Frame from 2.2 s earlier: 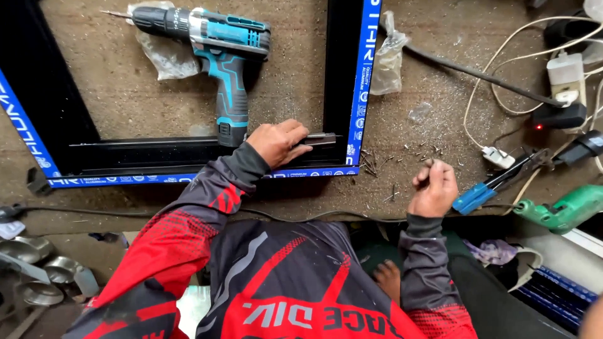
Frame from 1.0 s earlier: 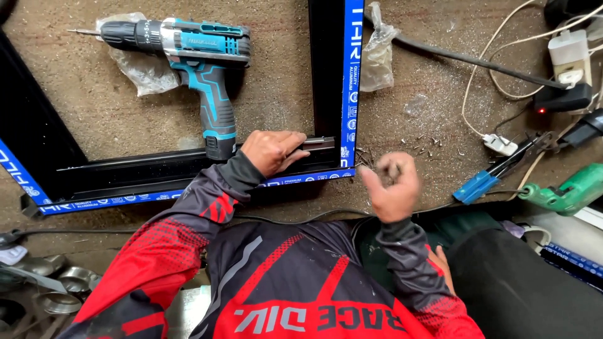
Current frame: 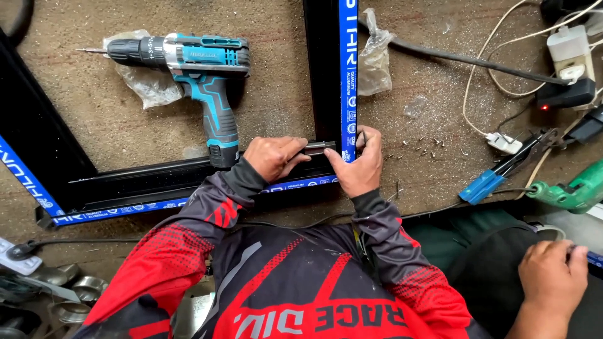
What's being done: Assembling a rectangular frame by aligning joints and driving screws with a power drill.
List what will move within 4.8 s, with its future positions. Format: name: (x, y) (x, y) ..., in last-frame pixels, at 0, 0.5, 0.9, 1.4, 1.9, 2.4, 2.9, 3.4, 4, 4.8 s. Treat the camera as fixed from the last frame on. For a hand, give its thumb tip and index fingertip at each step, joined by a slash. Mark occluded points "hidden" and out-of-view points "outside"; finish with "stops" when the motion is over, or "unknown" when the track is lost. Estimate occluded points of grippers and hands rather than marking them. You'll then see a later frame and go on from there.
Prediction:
black corner bracket: (318, 148) (317, 148) (316, 149) (306, 151) (309, 148) (311, 148) (311, 146) (311, 147) (313, 146) (309, 154)
right hand: (328, 150)/(361, 147) (359, 148)/(373, 150) (345, 181)/(337, 166) (312, 157)/(307, 150) (292, 159)/(285, 158) (297, 161)/(291, 162) (308, 161)/(300, 157) (310, 160)/(301, 159) (385, 140)/(391, 139) (286, 165)/(294, 145)

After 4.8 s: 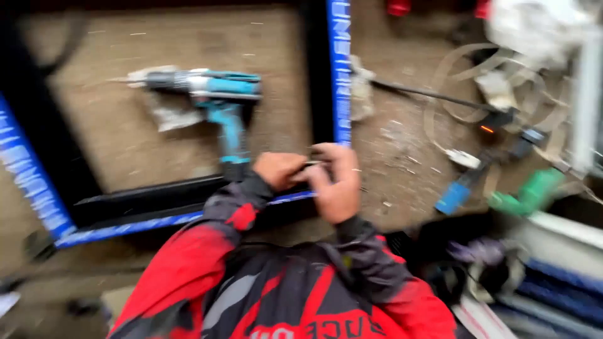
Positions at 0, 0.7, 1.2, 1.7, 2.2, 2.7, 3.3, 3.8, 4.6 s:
teal cordless drill: (221, 100) (217, 98) (444, 168) (459, 215) (459, 222) (460, 233) (460, 236) (413, 243) (372, 211)
left hand: (306, 178)/(302, 163) (294, 162)/(290, 147) (303, 173)/(294, 167) (302, 171)/(295, 163) (302, 169)/(297, 161) (304, 167)/(297, 160) (305, 168)/(296, 160) stops
right hand: (301, 168)/(308, 150) (206, 137)/(213, 127) (420, 219)/(415, 169) (456, 252)/(448, 218) (453, 263)/(452, 228) (453, 272)/(439, 231) (439, 268)/(443, 229) (399, 268)/(401, 251) (370, 245)/(378, 224)

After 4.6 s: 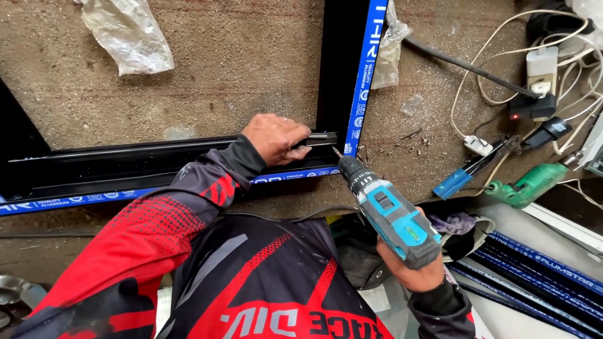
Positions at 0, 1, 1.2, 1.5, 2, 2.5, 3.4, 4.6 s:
teal cordless drill: (394, 218) (380, 218) (380, 217) (379, 218) (380, 217) (381, 214) (382, 210) (423, 261)
right hand: (379, 247)/(394, 227) (379, 237)/(403, 228) (381, 238)/(405, 226) (380, 238)/(401, 224) (383, 232)/(402, 222) (382, 226)/(401, 217) (387, 237)/(396, 208) (425, 271)/(423, 258)

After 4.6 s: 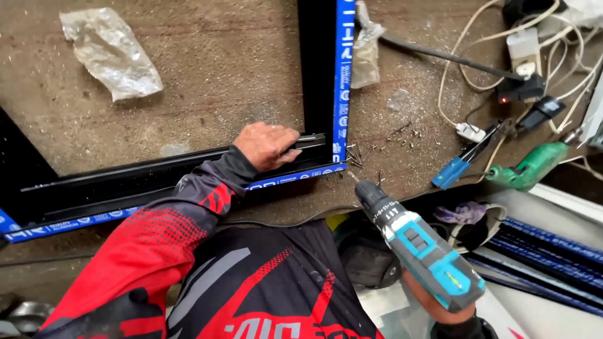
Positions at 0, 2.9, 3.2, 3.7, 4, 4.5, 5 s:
teal cordless drill: (424, 254) (439, 162) (411, 168) (390, 169) stops
black corner bracket: hidden outside outside outside outside outside (24, 210)
left hand: (299, 150)/(293, 138) outside outside (21, 229)/outside (17, 222)/outside (16, 232)/outside (52, 207)/(44, 176)
right hand: (427, 264)/(423, 251) (435, 193)/(437, 169) (415, 177)/(423, 182) (401, 188)/(425, 170) (282, 221)/(280, 207) (128, 190)/(104, 179) (200, 170)/(191, 156)

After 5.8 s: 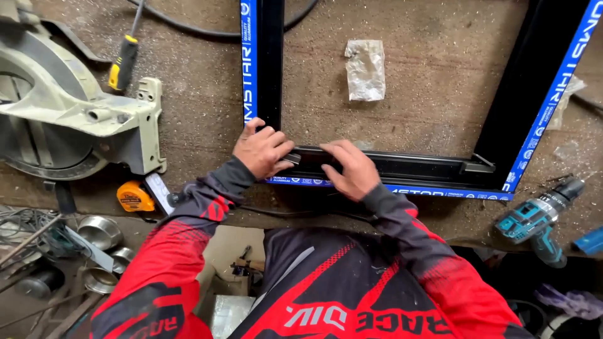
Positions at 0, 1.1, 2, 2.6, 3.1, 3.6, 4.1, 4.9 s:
teal cordless drill: (535, 219) (559, 302) (543, 316) (382, 317) (408, 258) (457, 100) (452, 66) (452, 64)
black corner bracket: (292, 157) (281, 148) (281, 148) (281, 148) (285, 152) (289, 156) (289, 153) (290, 149)
small metal screw: hidden hidden (479, 217) (303, 233) (348, 203) (399, 26) hidden hidden
left hand: (294, 164)/(290, 144) (534, 200)/(547, 187) (462, 202)/(466, 198) (309, 210)/(314, 210) (287, 177)/(282, 159) (295, 164)/(289, 141) (293, 155)/(289, 146) (295, 152)/(292, 142)
right hand: (326, 166)/(323, 146) (522, 289)/(525, 288) (496, 305)/(499, 287) (357, 307)/(362, 284) (406, 267)/(382, 239) (454, 118)/(426, 105) (441, 81)/(425, 70) (441, 71)/(437, 83)

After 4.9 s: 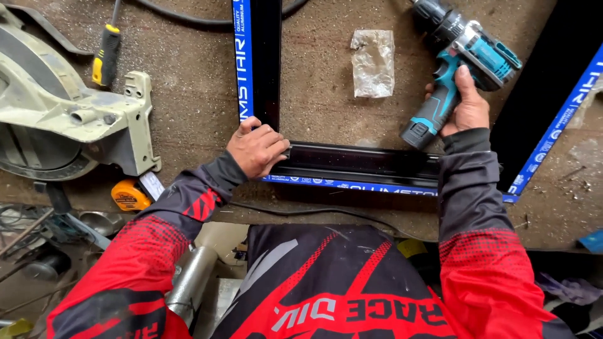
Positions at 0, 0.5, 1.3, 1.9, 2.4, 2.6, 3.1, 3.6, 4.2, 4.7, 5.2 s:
teal cordless drill: (466, 58) (462, 75) stops
left hand: (289, 154)/(287, 143) (287, 152)/(283, 144) (288, 154)/(286, 144) (291, 152)/(288, 142) (289, 152)/(286, 141) (289, 152)/(285, 141) (289, 152)/(284, 141) (285, 151)/(284, 141) (278, 145)/(277, 142) (282, 152)/(277, 144) (282, 153)/(277, 144)
right hand: (453, 65)/(447, 76) (331, 159)/(331, 140) (315, 158)/(321, 143) (318, 156)/(325, 142) (317, 156)/(324, 142) (317, 156)/(323, 142) (312, 156)/(318, 142) (287, 151)/(296, 149) (286, 156)/(293, 150) (303, 155)/(299, 137) (338, 155)/(338, 143)

